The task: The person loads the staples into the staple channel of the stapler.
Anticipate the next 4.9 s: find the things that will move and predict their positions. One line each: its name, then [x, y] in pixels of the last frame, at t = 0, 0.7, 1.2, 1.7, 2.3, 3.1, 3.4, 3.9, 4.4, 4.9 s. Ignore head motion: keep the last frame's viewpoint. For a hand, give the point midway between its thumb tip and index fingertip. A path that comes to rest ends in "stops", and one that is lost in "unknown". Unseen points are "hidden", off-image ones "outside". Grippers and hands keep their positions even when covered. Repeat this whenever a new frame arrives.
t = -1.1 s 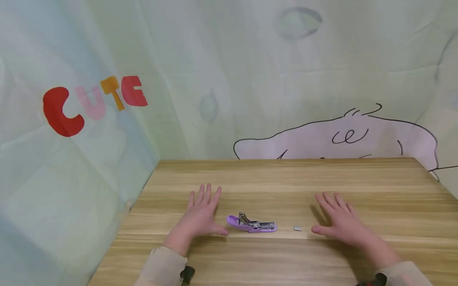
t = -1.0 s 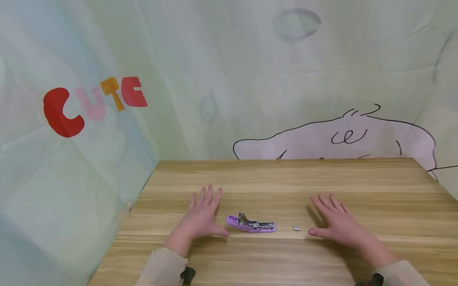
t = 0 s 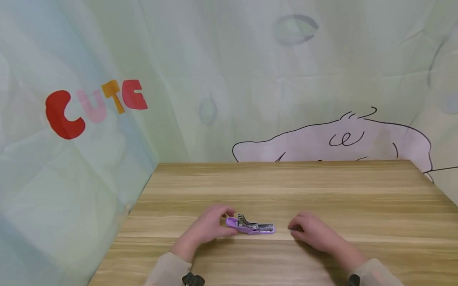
small strip of silver staples: hidden [292, 231] [275, 223] [265, 226] [263, 228] hidden hidden hidden hidden hidden
left hand: [228, 221] [228, 222] [228, 222] [229, 222] [229, 222] [228, 221] [224, 220] [227, 218] [233, 215] [241, 214]
right hand: [281, 229] [281, 230] [266, 222] [257, 225] [255, 228] [261, 229] stops

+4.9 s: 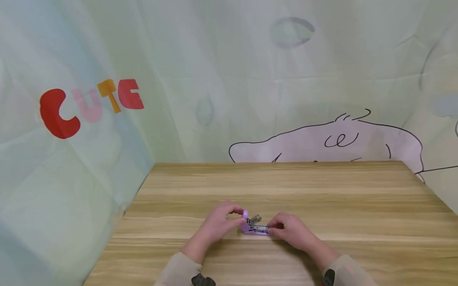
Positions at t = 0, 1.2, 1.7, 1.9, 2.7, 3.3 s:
purple stapler: [253, 228] [258, 226] [260, 227] stops
left hand: [238, 214] [248, 221] stops

